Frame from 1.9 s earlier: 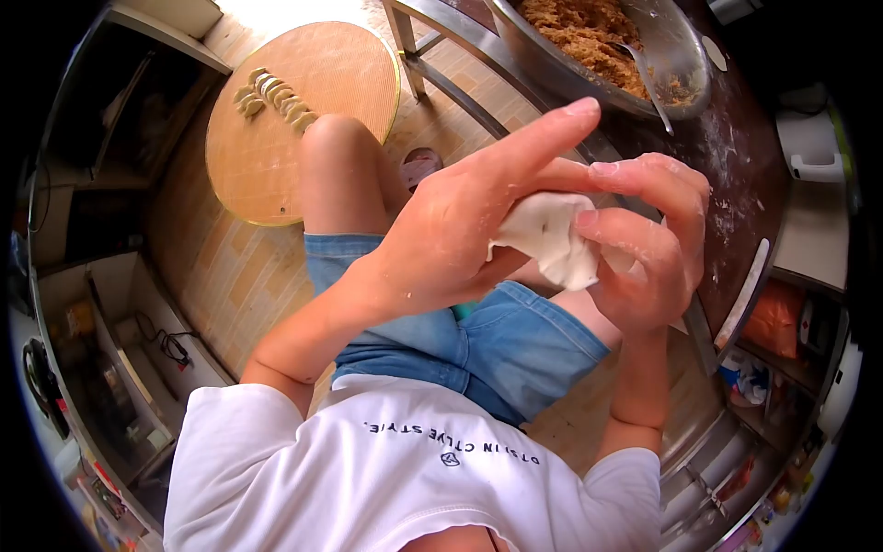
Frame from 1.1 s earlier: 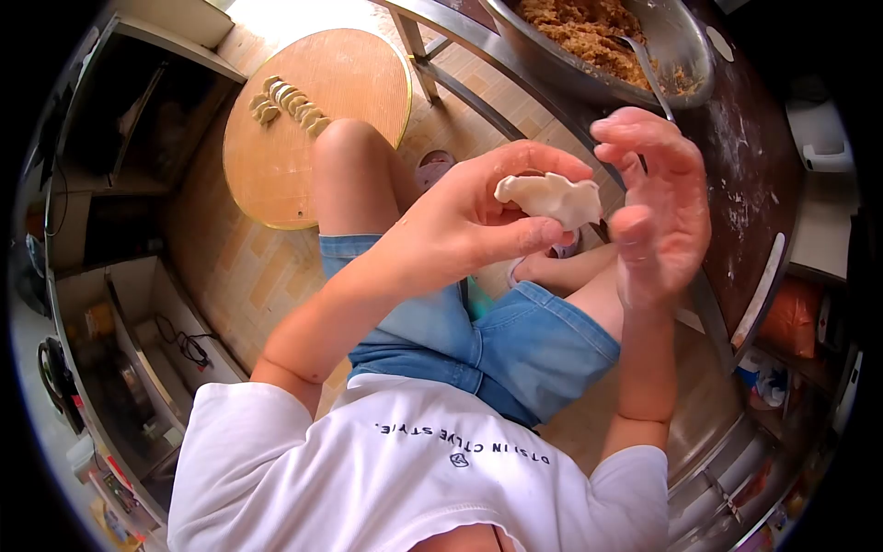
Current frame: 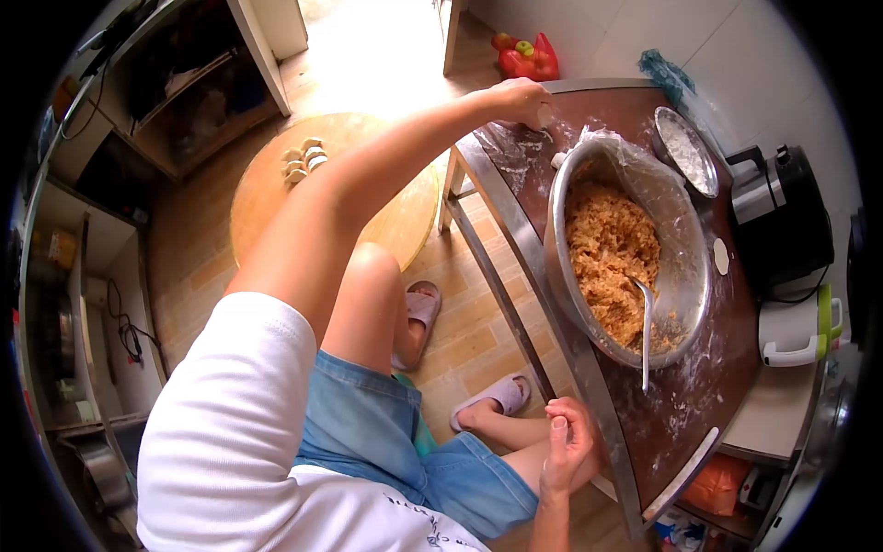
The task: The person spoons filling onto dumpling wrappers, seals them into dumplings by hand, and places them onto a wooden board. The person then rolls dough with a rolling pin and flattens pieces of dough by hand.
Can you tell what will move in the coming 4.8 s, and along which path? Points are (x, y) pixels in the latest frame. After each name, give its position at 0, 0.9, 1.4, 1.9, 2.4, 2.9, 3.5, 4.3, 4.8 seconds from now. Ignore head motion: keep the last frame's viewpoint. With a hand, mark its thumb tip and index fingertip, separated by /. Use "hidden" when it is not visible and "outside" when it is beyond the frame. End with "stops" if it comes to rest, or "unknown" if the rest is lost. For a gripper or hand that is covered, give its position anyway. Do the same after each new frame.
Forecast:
folded dumpling: (544, 116) (292, 178) (298, 177) (300, 189) stops
round dumpling wrapper: (720, 255) (720, 255) (720, 255) (720, 255) (722, 256) (719, 253) (636, 411) stops
round dumpling wrapper: hidden hidden hidden hidden (685, 254) (685, 254) (686, 252) (679, 401) (680, 397)
left hand: (537, 125)/(547, 112) (295, 192)/(294, 184) (305, 186)/(304, 181) (279, 168)/(306, 170) (452, 226)/(452, 274) (465, 228)/(459, 274) (481, 254)/(468, 285) (565, 473)/(550, 482) (581, 482)/(575, 493)
right hand: (556, 417)/(551, 413) (503, 400)/(499, 398) (490, 383)/(485, 382) (736, 469)/(681, 464) (722, 258)/(723, 266) (718, 263)/(722, 271) (692, 267)/(696, 250) (684, 405)/(689, 405) (696, 393)/(697, 396)

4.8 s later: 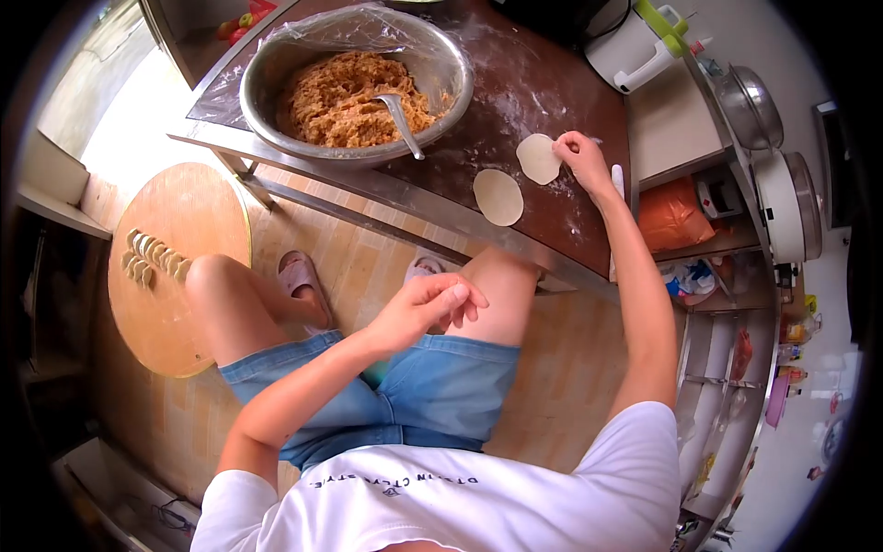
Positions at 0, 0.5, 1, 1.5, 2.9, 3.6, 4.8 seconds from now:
round dumpling wrapper: (539, 159) (365, 296) (327, 281) (327, 267) (353, 257) (346, 269) (326, 212)
metal spoon: (400, 121) (400, 121) (395, 96) (392, 116) (400, 228) (420, 61) (425, 82)
left hand: (466, 285)/(483, 301) (350, 271)/(379, 250) (300, 261)/(324, 246) (288, 233)/(325, 218) (298, 262)/(341, 231) (305, 249)/(340, 239) (262, 207)/(304, 179)
right hand: (552, 145)/(558, 148) (425, 172)/(417, 137) (393, 98)/(392, 87) (395, 92)/(389, 102) (455, 251)/(443, 234) (433, 66)/(426, 58) (493, 40)/(460, 53)

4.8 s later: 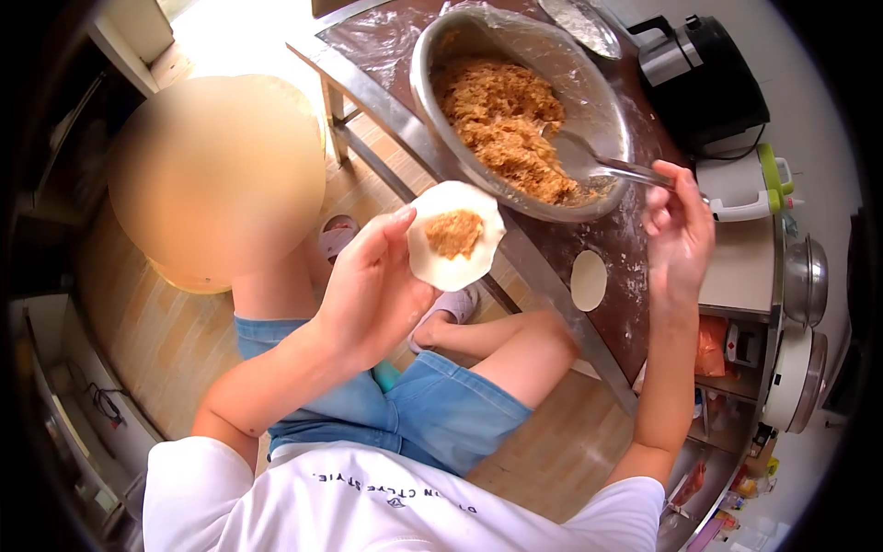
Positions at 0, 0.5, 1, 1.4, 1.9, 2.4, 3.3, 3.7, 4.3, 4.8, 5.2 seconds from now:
round dumpling wrapper: (454, 235) (451, 263) (445, 278) (427, 290) (477, 382) (478, 412) (500, 415) (505, 441) (495, 434) (502, 427) (503, 427)
metal spoon: (614, 167) (572, 261) (555, 286) (557, 163) (561, 201) stops
left hand: (407, 208)/(464, 199) (406, 223)/(464, 216) (401, 241)/(465, 239) (372, 250)/(451, 257) (468, 456)/(500, 341) (489, 439)/(506, 374) (467, 426)/(496, 412) (465, 446)/(497, 428) (509, 455)/(530, 393) (505, 423)/(511, 411) (523, 443)/(514, 424)
right hand: (692, 174)/(657, 163) (692, 292)/(640, 270) (654, 365)/(618, 325) (556, 217)/(569, 170) (482, 404)/(515, 391) (496, 422)/(522, 420) (479, 506)/(505, 308) (483, 476)/(474, 365) (553, 475)/(485, 392) (557, 457)/(474, 366) (554, 462)/(480, 364)

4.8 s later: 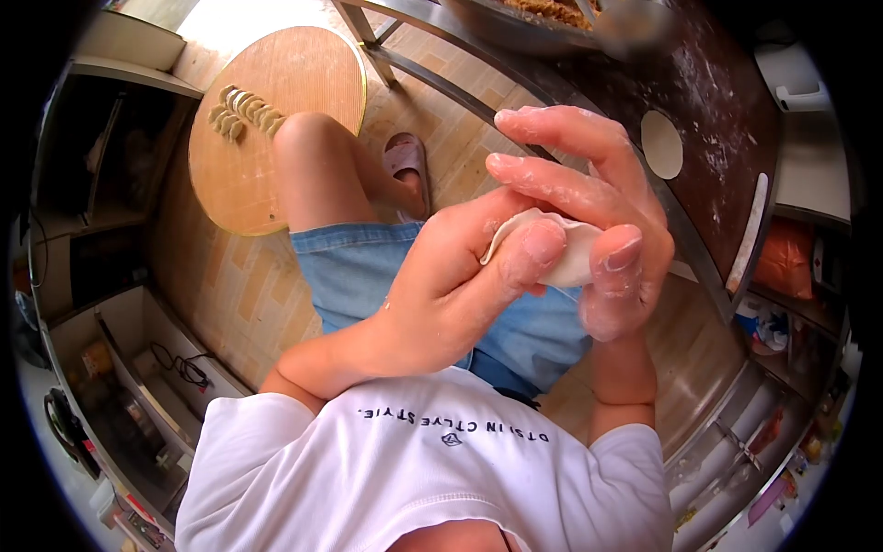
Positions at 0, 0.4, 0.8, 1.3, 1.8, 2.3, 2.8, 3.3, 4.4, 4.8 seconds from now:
round dumpling wrapper: (555, 248) (560, 244) hidden hidden hidden (532, 130) (536, 169) (511, 148) outside (302, 5)
left hand: (554, 231)/(573, 243) (589, 275)/(579, 261) (599, 257)/(587, 247) (607, 249)/(589, 233) (617, 279)/(608, 204) (468, 63)/(558, 129) (511, 225)/(559, 141) (507, 175)/(504, 62) outside (292, 15)/outside
right hand: (641, 277)/(508, 169) (637, 287)/(513, 163) (645, 332)/(510, 154) (670, 345)/(499, 150) (642, 366)/(521, 202) (507, 153)/(502, 43) (504, 170)/(532, 123) (499, 193)/(538, 74) (541, 177)/(546, 169) (537, 184)/(538, 176)

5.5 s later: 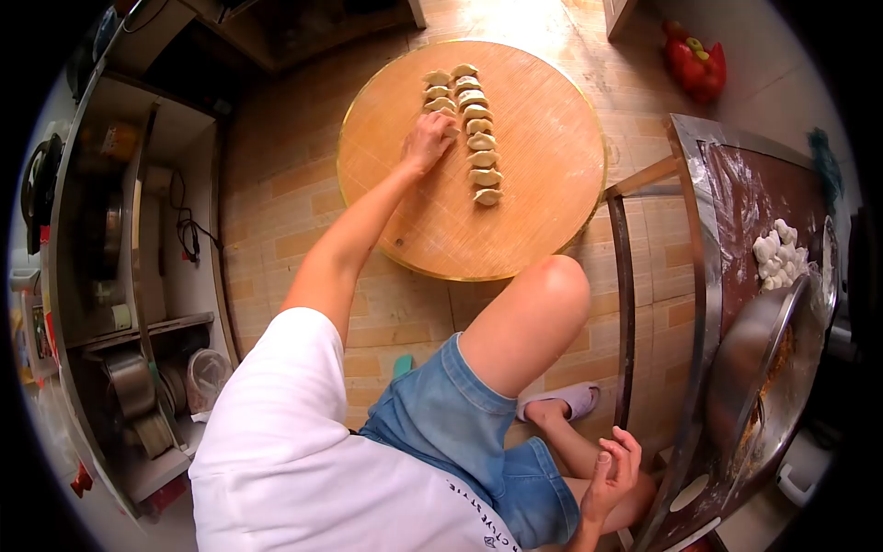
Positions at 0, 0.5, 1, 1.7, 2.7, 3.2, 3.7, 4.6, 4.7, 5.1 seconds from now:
round dumpling wrapper: (688, 493) (688, 493) (688, 493) (681, 502) (597, 462) (664, 468) (665, 499) (634, 453) (633, 446) (641, 445)
metal spoon: (747, 451) (747, 451) (747, 451) (747, 451) (755, 449) (758, 460) (650, 502) (779, 471) (772, 460) (757, 469)
left hand: (451, 135)/(452, 127) (452, 134)/(453, 125) (618, 375)/(635, 349) (641, 510)/(637, 504) (624, 465)/(621, 450) (683, 461)/(696, 445) (671, 490)/(695, 491) (645, 444)/(651, 442) (643, 438)/(645, 435) (650, 435)/(652, 431)

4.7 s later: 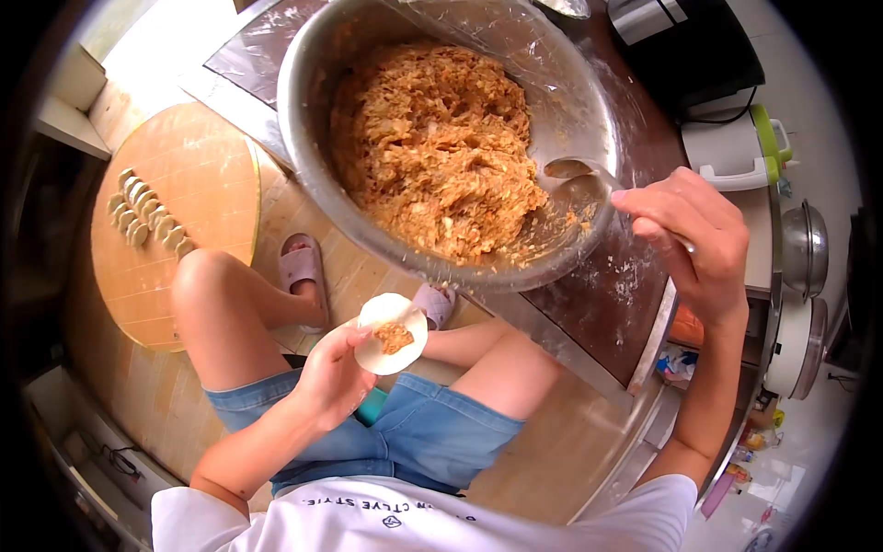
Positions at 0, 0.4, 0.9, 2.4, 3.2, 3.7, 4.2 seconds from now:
round dumpling wrapper: (390, 334) (388, 326) (388, 387) (392, 482) (383, 402) (378, 324) (381, 318)
metal spoon: (607, 182) (583, 216) (619, 227) (550, 426) (665, 240) (547, 218) (542, 244)
left hand: (367, 326)/(398, 311) (362, 318)/(393, 303) (319, 352)/(410, 335) (335, 435)/(422, 425) (321, 372)/(386, 364) (334, 309)/(378, 298) (324, 301)/(380, 293)
right hand: (628, 225)/(631, 202) (611, 260)/(603, 227) (751, 285)/(693, 248) (615, 551)/(598, 501) (747, 387)/(722, 317) (632, 304)/(588, 250) (634, 320)/(595, 275)

